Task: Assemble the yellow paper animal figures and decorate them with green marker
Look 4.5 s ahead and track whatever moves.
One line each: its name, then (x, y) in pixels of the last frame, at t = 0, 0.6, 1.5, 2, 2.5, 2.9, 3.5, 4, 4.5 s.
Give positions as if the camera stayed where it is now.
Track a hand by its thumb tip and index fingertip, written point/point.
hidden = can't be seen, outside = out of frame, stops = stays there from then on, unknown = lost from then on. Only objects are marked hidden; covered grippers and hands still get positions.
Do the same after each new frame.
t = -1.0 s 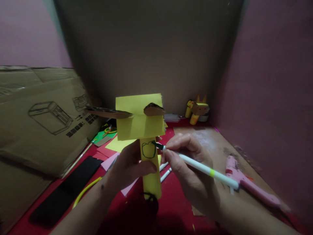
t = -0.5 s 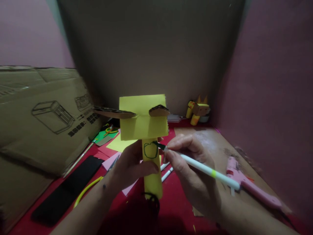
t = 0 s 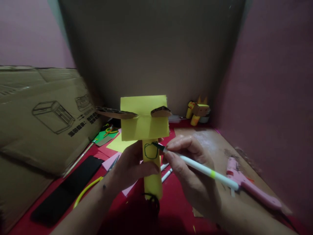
left hand: (160, 168)/(159, 152) (160, 167)/(161, 144) (160, 167)/(162, 143) (161, 168)/(162, 144) (161, 168)/(162, 143) (161, 167)/(161, 144) (160, 166)/(160, 151) stops
right hand: (165, 155)/(169, 154) (167, 153)/(170, 152) (171, 152)/(173, 153) (171, 151)/(174, 151) (171, 153)/(173, 153) (167, 154)/(171, 154) stops

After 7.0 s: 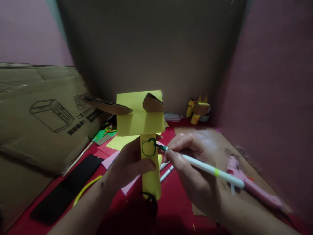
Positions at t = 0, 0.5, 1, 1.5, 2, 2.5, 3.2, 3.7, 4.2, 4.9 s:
right hand: (168, 155)/(171, 156) (169, 154)/(172, 156) (168, 156)/(174, 159) (169, 157)/(175, 160) (168, 159)/(175, 162) (169, 157)/(175, 159) (167, 158)/(174, 161) (167, 158)/(173, 162) (166, 160)/(173, 163) (169, 157)/(174, 160)

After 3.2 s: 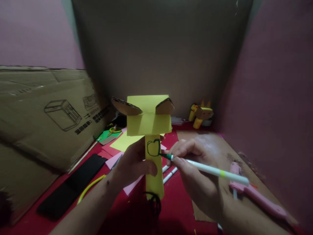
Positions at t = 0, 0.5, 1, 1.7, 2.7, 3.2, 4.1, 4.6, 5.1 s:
yellow paper animal figure with cardboard ears: (152, 136) (152, 137) (152, 136) (152, 136) (152, 137) (152, 136) (150, 137) (155, 137) (161, 136)
white marker with green tip: (204, 168) (204, 168) (204, 169) (204, 168) (204, 169) (204, 167) (209, 170) (188, 173) (199, 175)
left hand: (161, 170)/(163, 142) (161, 167)/(162, 144) (160, 169)/(162, 146) (160, 169)/(162, 141) (159, 168)/(162, 144) (160, 169)/(163, 142) (161, 168)/(161, 145) (167, 158)/(161, 143) (174, 164)/(166, 150)
right hand: (172, 160)/(178, 163) (172, 160)/(177, 163) (171, 161)/(177, 164) (173, 159)/(179, 161) (173, 160)/(178, 163) (172, 159)/(178, 163) (183, 151)/(173, 150) (163, 171)/(172, 155) (173, 168)/(181, 156)

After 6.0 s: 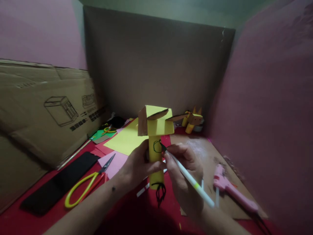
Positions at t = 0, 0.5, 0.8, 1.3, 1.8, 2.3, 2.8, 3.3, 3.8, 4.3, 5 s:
white marker with green tip: (186, 174) (189, 173) (189, 174) (188, 174) (187, 176) (186, 177) (186, 178) (187, 179) (188, 180) (188, 178) (191, 181)
right hand: (166, 156)/(168, 155) (166, 155)/(168, 155) (167, 155)/(168, 155) (167, 155)/(168, 156) (167, 157)/(168, 156) (166, 158)/(167, 157) (164, 159)/(166, 157) (166, 162)/(166, 161) (168, 162)/(168, 163) (165, 160)/(166, 161) (167, 166)/(168, 166)

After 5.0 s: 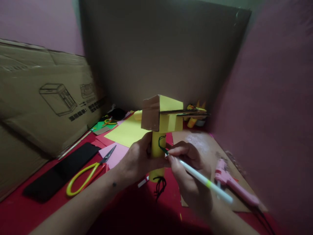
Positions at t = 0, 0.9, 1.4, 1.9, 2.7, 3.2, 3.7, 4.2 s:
white marker with green tip: (196, 175) (198, 175) (200, 176) (200, 176) (198, 177) (202, 176) (205, 173) (204, 173)
right hand: (170, 159)/(172, 160) (171, 159)/(175, 160) (173, 159)/(175, 160) (173, 159)/(176, 161) (172, 160)/(174, 161) (175, 160)/(178, 161) (179, 155)/(185, 158) (178, 156)/(184, 159)

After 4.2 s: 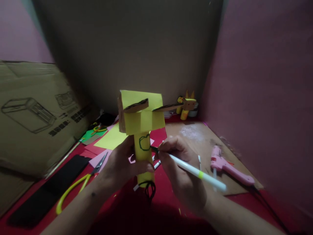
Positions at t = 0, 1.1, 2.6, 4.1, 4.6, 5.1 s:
white marker with green tip: (188, 168) (189, 170) (191, 170) (190, 171) (187, 174) (186, 174)
left hand: (151, 164)/(146, 144) (153, 165)/(147, 145) (152, 166)/(148, 145) (154, 167)/(148, 145) (157, 165)/(147, 149) (160, 167)/(150, 148)
right hand: (161, 154)/(166, 157) (160, 158)/(165, 160) (162, 158)/(168, 161) (160, 160)/(164, 163) (158, 162)/(158, 162) (157, 162)/(158, 161)

